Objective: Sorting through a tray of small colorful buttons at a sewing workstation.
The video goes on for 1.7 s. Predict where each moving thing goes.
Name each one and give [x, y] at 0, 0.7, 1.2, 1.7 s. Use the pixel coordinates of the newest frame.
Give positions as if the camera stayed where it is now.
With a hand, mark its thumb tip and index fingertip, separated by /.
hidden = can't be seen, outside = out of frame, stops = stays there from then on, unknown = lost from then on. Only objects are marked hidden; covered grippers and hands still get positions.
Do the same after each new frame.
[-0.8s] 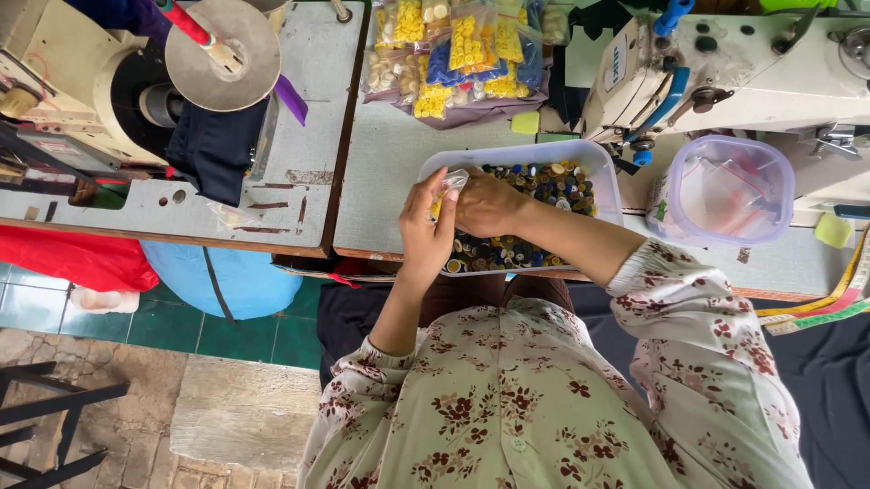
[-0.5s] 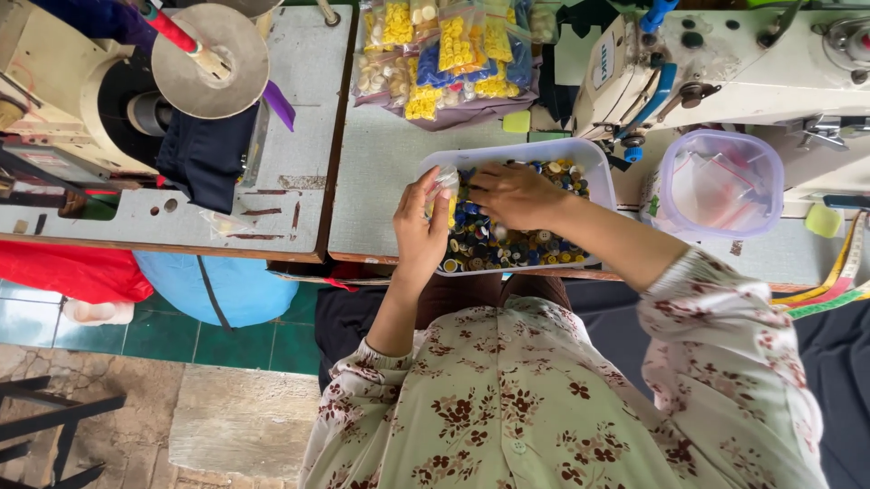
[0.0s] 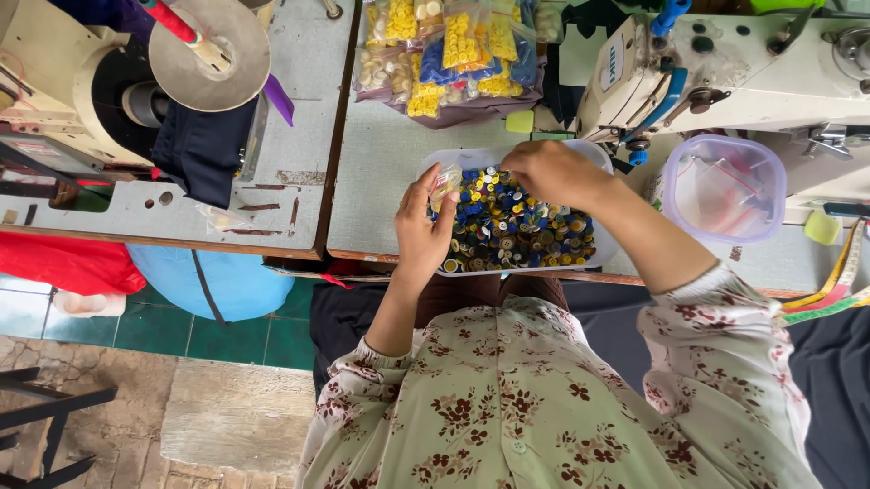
right hand: [513, 173]/[503, 172] [467, 170]/[460, 175] [481, 186]/[482, 179] [490, 193]/[490, 190]

